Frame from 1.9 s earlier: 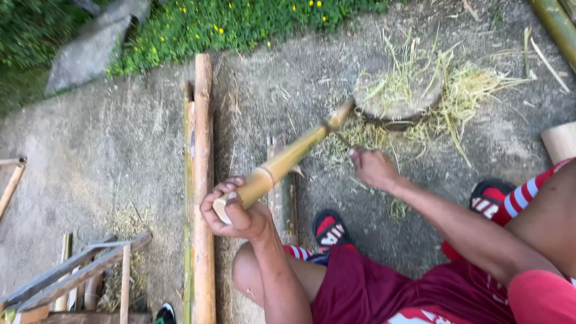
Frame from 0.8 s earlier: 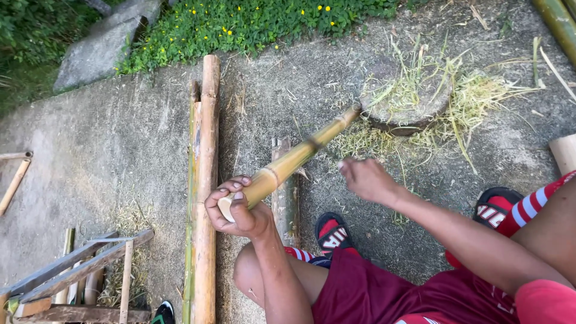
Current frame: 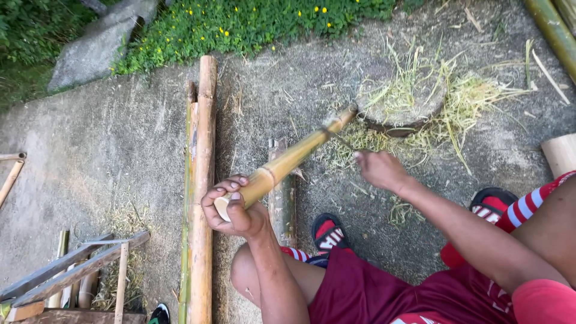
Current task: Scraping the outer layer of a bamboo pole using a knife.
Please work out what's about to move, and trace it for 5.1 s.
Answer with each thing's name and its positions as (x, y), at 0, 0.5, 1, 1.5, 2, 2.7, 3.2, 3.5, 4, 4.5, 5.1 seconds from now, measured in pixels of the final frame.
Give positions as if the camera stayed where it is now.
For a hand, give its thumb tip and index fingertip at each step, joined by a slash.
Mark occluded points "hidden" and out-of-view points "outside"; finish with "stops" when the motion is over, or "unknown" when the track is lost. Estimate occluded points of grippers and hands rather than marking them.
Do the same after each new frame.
short yellow-green bamboo pole: (285, 163) (287, 163) (286, 163) (287, 162) (292, 160) (297, 159) (287, 164) (294, 164) stops
long dark-bladed knife: (339, 140) (310, 163) (318, 155) (298, 173) (305, 166) (340, 143) (326, 151) (285, 170) (342, 140) (325, 155) (336, 143)
left hand: (233, 196)/(221, 194) (234, 195)/(223, 192) (236, 193)/(224, 191) (241, 198)/(230, 193) (248, 198)/(237, 193) (259, 200)/(247, 195) (234, 188)/(209, 189) (245, 188)/(205, 189) (246, 188)/(232, 194) (241, 189)/(229, 191) (246, 193)/(234, 195)
right hand: (357, 155)/(360, 161) (336, 175)/(338, 179) (338, 169)/(344, 177) (330, 185)/(335, 184) (340, 177)/(342, 186) (363, 162)/(360, 161) (351, 174)/(339, 155) (331, 201)/(321, 179) (372, 163)/(360, 157) (357, 171)/(347, 173) (365, 162)/(353, 161)

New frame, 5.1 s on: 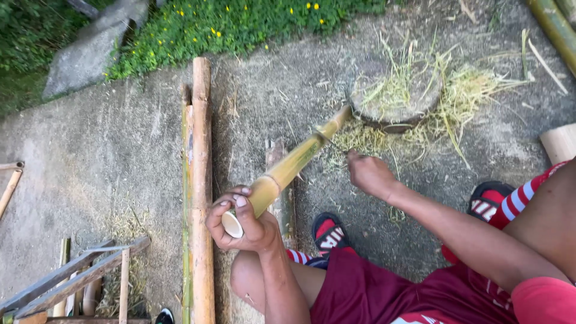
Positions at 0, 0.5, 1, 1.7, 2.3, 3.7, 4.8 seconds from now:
long dark-bladed knife: (331, 142) (311, 160) (275, 176) (299, 165) (315, 156) (341, 138) (313, 159)
right hand: (361, 160)/(349, 160) (344, 174)/(335, 177) (326, 192)/(321, 189) (340, 181)/(330, 178) (349, 174)/(337, 172) (376, 166)/(360, 159) (346, 175)/(336, 173)

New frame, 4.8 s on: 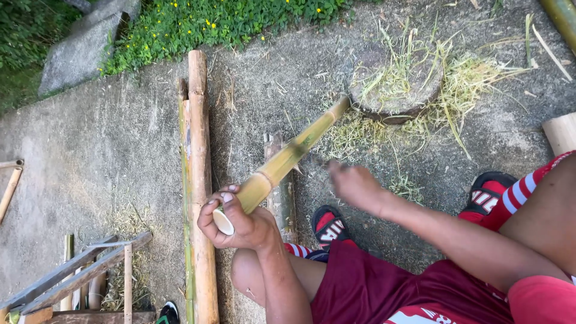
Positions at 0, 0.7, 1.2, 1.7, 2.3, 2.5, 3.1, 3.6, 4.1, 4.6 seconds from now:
short yellow-green bamboo pole: (281, 164) (280, 167) (283, 169) (269, 167) (280, 166) (285, 168) (285, 167) (288, 168) (287, 168) (283, 167)
long dark-bladed knife: (311, 157) (330, 141) (283, 182) (358, 136) (309, 153) (291, 168) (303, 162) (322, 149) (335, 137) (296, 162)
left hand: (229, 201)/(217, 202) (223, 204)/(212, 207) (229, 207)/(216, 209) (214, 197)/(201, 202) (227, 210)/(204, 200) (234, 211)/(218, 204) (232, 206)/(222, 208) (235, 209)/(226, 211) (237, 210)/(225, 212) (230, 214)/(220, 212)
right hand: (343, 173)/(334, 170) (362, 164)/(350, 160) (321, 199)/(316, 190) (374, 166)/(375, 160) (339, 175)/(335, 176) (323, 185)/(330, 198) (335, 173)/(334, 182) (339, 157)/(344, 171) (353, 150)/(355, 163) (322, 176)/(328, 186)

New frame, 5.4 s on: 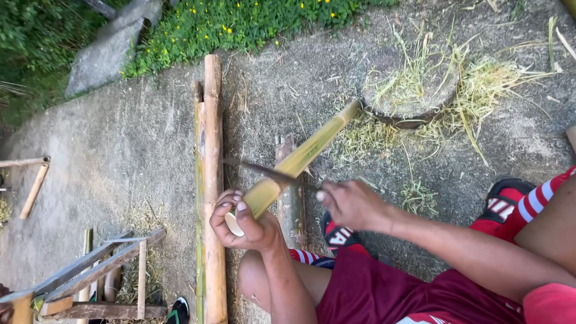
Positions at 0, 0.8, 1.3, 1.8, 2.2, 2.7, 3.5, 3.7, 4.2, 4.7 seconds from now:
short yellow-green bamboo pole: (292, 166) (292, 164) (291, 161) (293, 158) (291, 158) (281, 155) (290, 156) (287, 155) (297, 153) (301, 156)
long dark-bladed knife: (288, 180) (336, 142) (338, 138) (310, 155) (310, 156) (374, 132) (342, 133) (317, 136) (283, 168) (300, 158)
left hand: (240, 205)/(231, 205) (236, 205)/(227, 203) (239, 204)/(229, 202) (240, 203)/(231, 202) (235, 201)/(226, 200) (222, 189)/(207, 192) (258, 187)/(239, 188) (258, 188)/(238, 189) (261, 196)/(242, 196) (262, 199)/(244, 198)
right hand: (320, 193)/(327, 200) (351, 158)/(354, 164) (355, 156)/(356, 165) (340, 173)/(338, 179) (336, 174)/(336, 180) (378, 137)/(378, 157) (360, 160)/(349, 134) (350, 171)/(343, 149) (328, 198)/(319, 172) (337, 183)/(337, 182)

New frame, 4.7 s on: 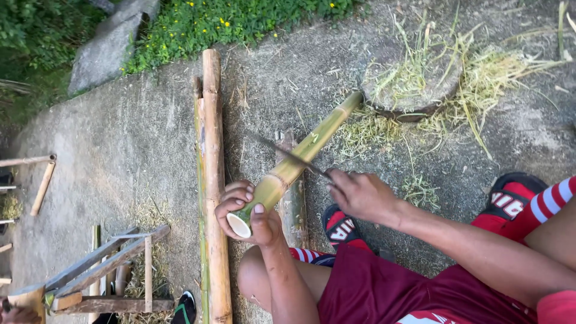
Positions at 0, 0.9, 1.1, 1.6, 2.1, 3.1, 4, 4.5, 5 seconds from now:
long dark-bladed knife: (299, 161) (293, 155) (273, 183) (281, 176) (296, 172) (296, 172) (331, 137) (334, 138) (358, 130)
right hand: (336, 186)/(337, 185) (336, 184)/(338, 186) (328, 192)/(331, 195) (332, 188)/(329, 187) (333, 184)/(332, 186) (333, 186)/(333, 188) (359, 165)/(357, 168) (360, 165)/(357, 165) (371, 162)/(369, 160)

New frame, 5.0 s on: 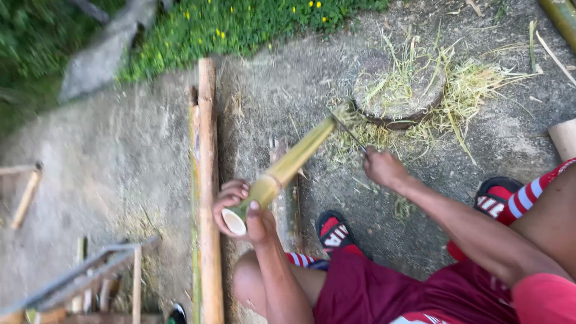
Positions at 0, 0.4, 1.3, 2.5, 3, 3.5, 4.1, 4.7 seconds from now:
long dark-bladed knife: (351, 134) (316, 154) (314, 161) (277, 177) (315, 155) (322, 152) (332, 143) (331, 138)
left hand: (252, 208)/(236, 208) (248, 200)/(233, 200) (238, 202)/(224, 203) (240, 203)/(224, 203) (243, 205)/(227, 205) (244, 204)/(228, 205) (248, 206)/(230, 205) (250, 196)/(233, 197)
right hand: (365, 165)/(362, 163) (338, 180)/(340, 179) (340, 177)/(336, 181) (325, 193)/(326, 195) (340, 176)/(339, 177) (348, 171)/(346, 175) (352, 167)/(350, 165) (357, 164)/(357, 167)

